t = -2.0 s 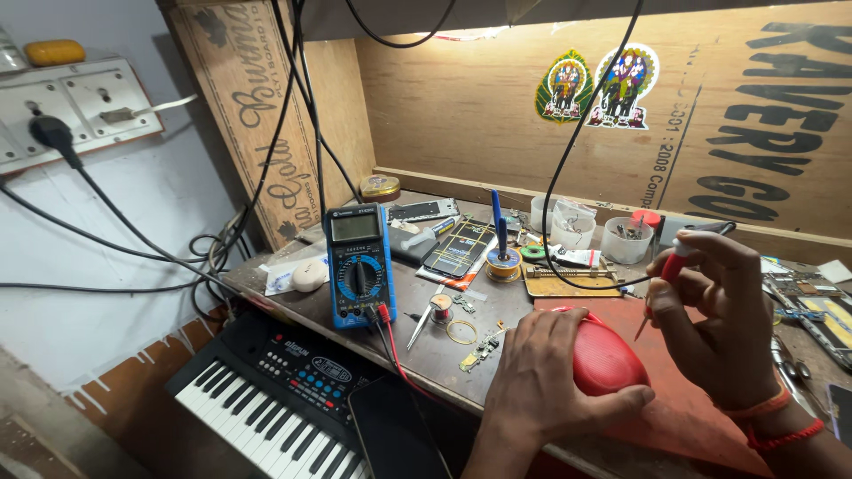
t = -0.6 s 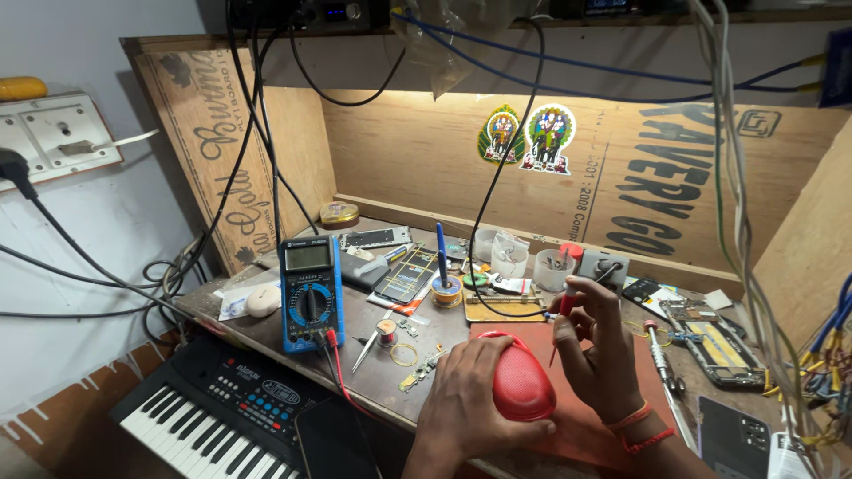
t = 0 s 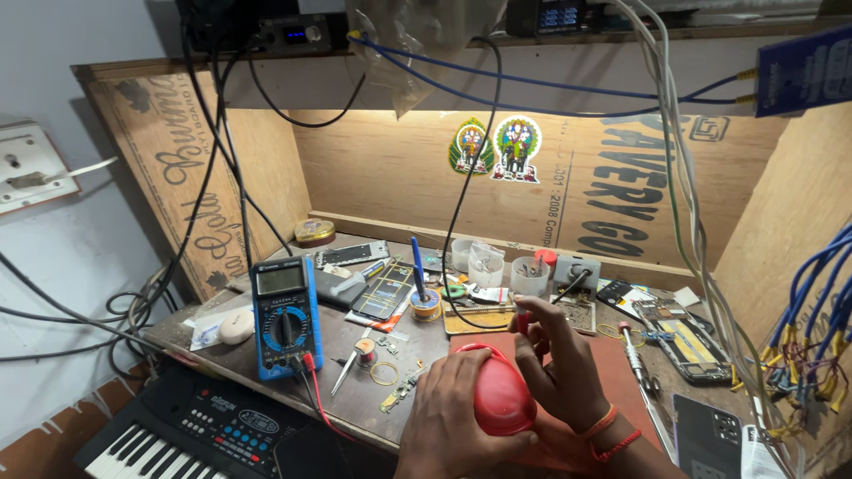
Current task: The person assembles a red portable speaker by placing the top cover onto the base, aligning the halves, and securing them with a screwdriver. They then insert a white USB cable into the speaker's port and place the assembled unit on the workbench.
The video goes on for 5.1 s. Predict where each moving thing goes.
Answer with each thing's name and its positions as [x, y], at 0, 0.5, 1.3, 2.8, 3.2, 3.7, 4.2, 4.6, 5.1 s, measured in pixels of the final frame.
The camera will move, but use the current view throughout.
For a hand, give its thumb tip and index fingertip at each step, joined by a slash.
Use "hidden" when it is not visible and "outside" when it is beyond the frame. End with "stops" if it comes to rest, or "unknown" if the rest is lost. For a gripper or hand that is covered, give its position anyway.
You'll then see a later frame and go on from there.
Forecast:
red portable speaker: [499, 394] [498, 396] [500, 385] [481, 369] [484, 376] stops
left hand: [528, 439]/[485, 348] [530, 441]/[482, 352] [531, 423]/[487, 344] [508, 395]/[476, 332] unknown
right hand: [520, 338]/[522, 300] [524, 344]/[512, 314] [530, 338]/[520, 310] [525, 323]/[519, 297] [531, 331]/[525, 303] stops

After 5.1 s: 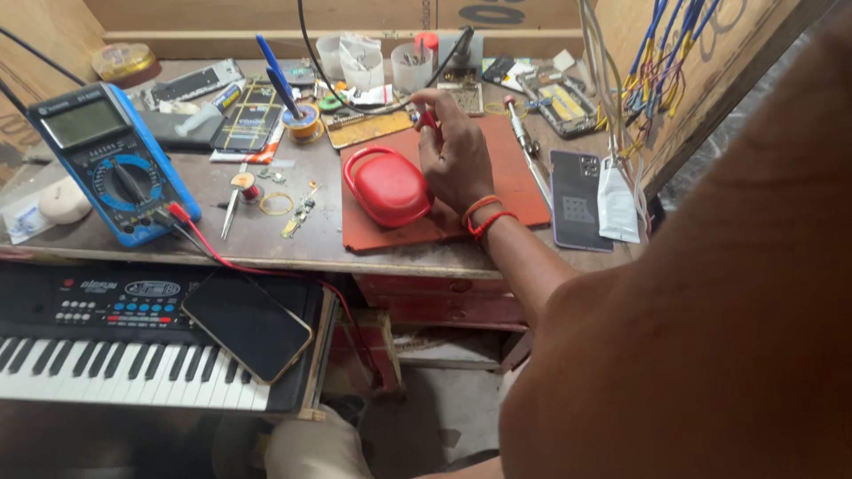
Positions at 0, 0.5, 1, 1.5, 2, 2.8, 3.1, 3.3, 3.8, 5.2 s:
red portable speaker: [387, 186] [387, 186] [387, 186] [381, 188] [385, 191] [400, 185] [403, 184] [406, 186] [409, 184] [395, 178]
red screwdriver with white cap: [427, 120] [428, 119] [421, 117] [415, 121] [418, 125] [436, 121] [430, 123] [440, 113] [470, 97] [427, 126]
left hand: outside [736, 100]/outside [377, 143]/[334, 86] [391, 180]/[351, 151] [401, 195]/[358, 151] [436, 227]/[371, 138] [438, 221]/[373, 135] [439, 222]/[374, 136] [444, 228]/[384, 137] [427, 226]/[370, 134]
right hand: [429, 129]/[419, 101] [429, 127]/[419, 100] [423, 124]/[412, 97] [413, 132]/[406, 95] [413, 137]/[409, 102] [424, 123]/[430, 96] [423, 132]/[426, 95] [435, 121]/[438, 88] [466, 104]/[482, 66] [424, 134]/[419, 106]

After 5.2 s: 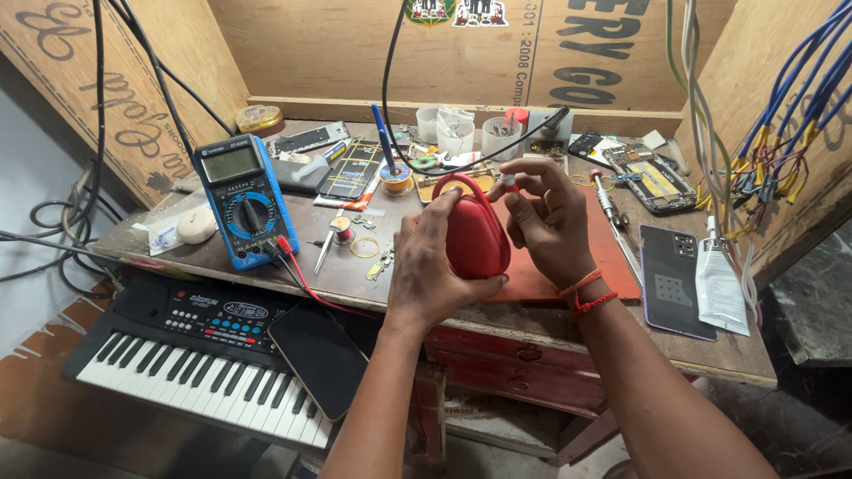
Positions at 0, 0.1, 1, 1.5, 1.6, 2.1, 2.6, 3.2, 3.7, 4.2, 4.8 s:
red portable speaker: [474, 234] [474, 234] [473, 232] [468, 232] [472, 233] [462, 222] [466, 221] [468, 209] [457, 218] [465, 227] [475, 233]
red screwdriver with white cap: [511, 189] [511, 187] [546, 182] [548, 189] [549, 199] [496, 221] [498, 220] [507, 213] [498, 234] [525, 232] [526, 244]
left hand: [499, 284]/[456, 192] [497, 281]/[456, 192] [498, 276]/[452, 184] [493, 280]/[450, 189] [497, 280]/[452, 190] [494, 272]/[441, 182] [495, 276]/[445, 180] [489, 265]/[442, 185] [473, 235]/[459, 216] [484, 256]/[461, 211] [493, 265]/[473, 212]
right hand: [508, 196]/[506, 171] [507, 193]/[506, 169] [550, 164]/[577, 153] [562, 161]/[580, 154] [561, 164]/[571, 153] [471, 243]/[463, 216] [474, 242]/[468, 230] [465, 259]/[476, 183] [460, 257]/[472, 183] [495, 221]/[491, 194] [503, 224]/[498, 197]

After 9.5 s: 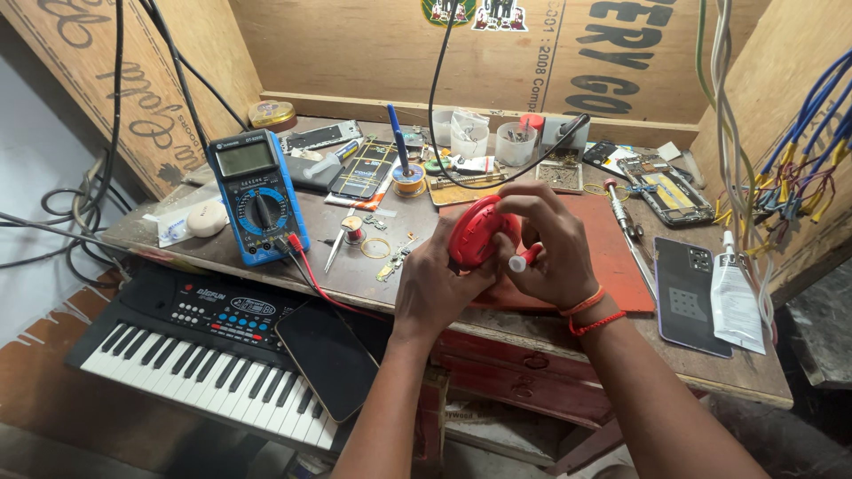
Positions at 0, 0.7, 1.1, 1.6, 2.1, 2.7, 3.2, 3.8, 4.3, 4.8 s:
red screwdriver with white cap: [528, 255] [525, 253] [525, 246] [521, 240] [520, 237] [512, 237] [520, 237] [510, 236] [528, 222] [526, 225]
left hand: [504, 259]/[475, 207] [502, 252]/[473, 207] [489, 252]/[456, 210] [488, 252]/[456, 210] [487, 249]/[463, 212] [488, 253]/[465, 210] [491, 252]/[466, 211] [484, 253]/[457, 214] [483, 250]/[457, 214] [477, 246]/[455, 218]
right hand: [503, 236]/[501, 209] [502, 234]/[496, 207] [497, 227]/[504, 200] [488, 223]/[495, 199] [492, 219]/[495, 198] [491, 219]/[478, 200] [499, 219]/[487, 195] [487, 226]/[470, 201] [496, 205]/[504, 183] [496, 211]/[506, 184]

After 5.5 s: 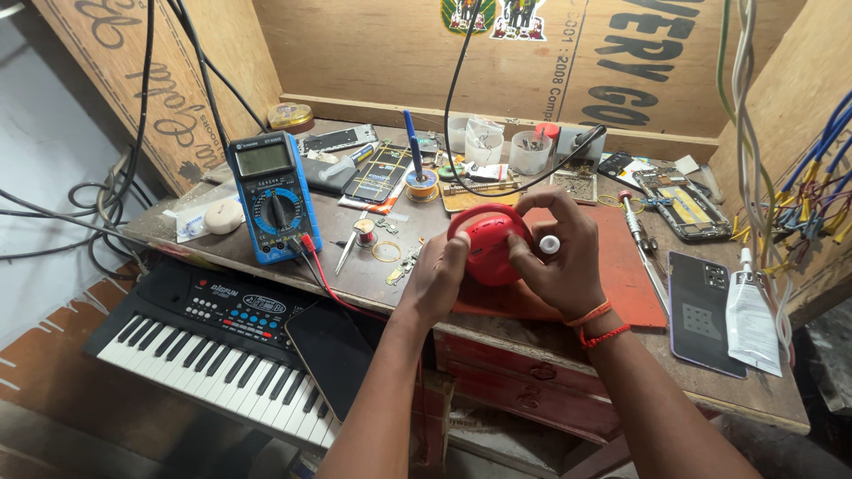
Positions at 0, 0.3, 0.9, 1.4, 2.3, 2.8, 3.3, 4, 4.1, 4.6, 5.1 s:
red portable speaker: [491, 246] [494, 247] [491, 235] [488, 233] [461, 218] [469, 209] [481, 222] [477, 219] [468, 215] [441, 198] [374, 203]
red screwdriver with white cap: [550, 245] [557, 242] [540, 230] [545, 227] [512, 259] [513, 244] [530, 232] [535, 224] [531, 224] [504, 226] [504, 221]
left hand: [461, 231]/[467, 261] [461, 231]/[459, 262] [502, 269]/[484, 219] [500, 260]/[476, 216] [491, 250]/[450, 198] [487, 238]/[442, 183] [502, 259]/[461, 190] [510, 260]/[433, 186] [504, 252]/[426, 186] [484, 230]/[413, 175] [422, 244]/[343, 177]
right hand: [516, 237]/[523, 212] [526, 236]/[523, 215] [516, 217]/[518, 194] [522, 214]/[511, 192] [485, 260]/[494, 199] [498, 244]/[484, 215] [517, 222]/[509, 231] [512, 213]/[514, 216] [510, 217]/[516, 218] [507, 232]/[505, 230] [507, 229]/[508, 229]

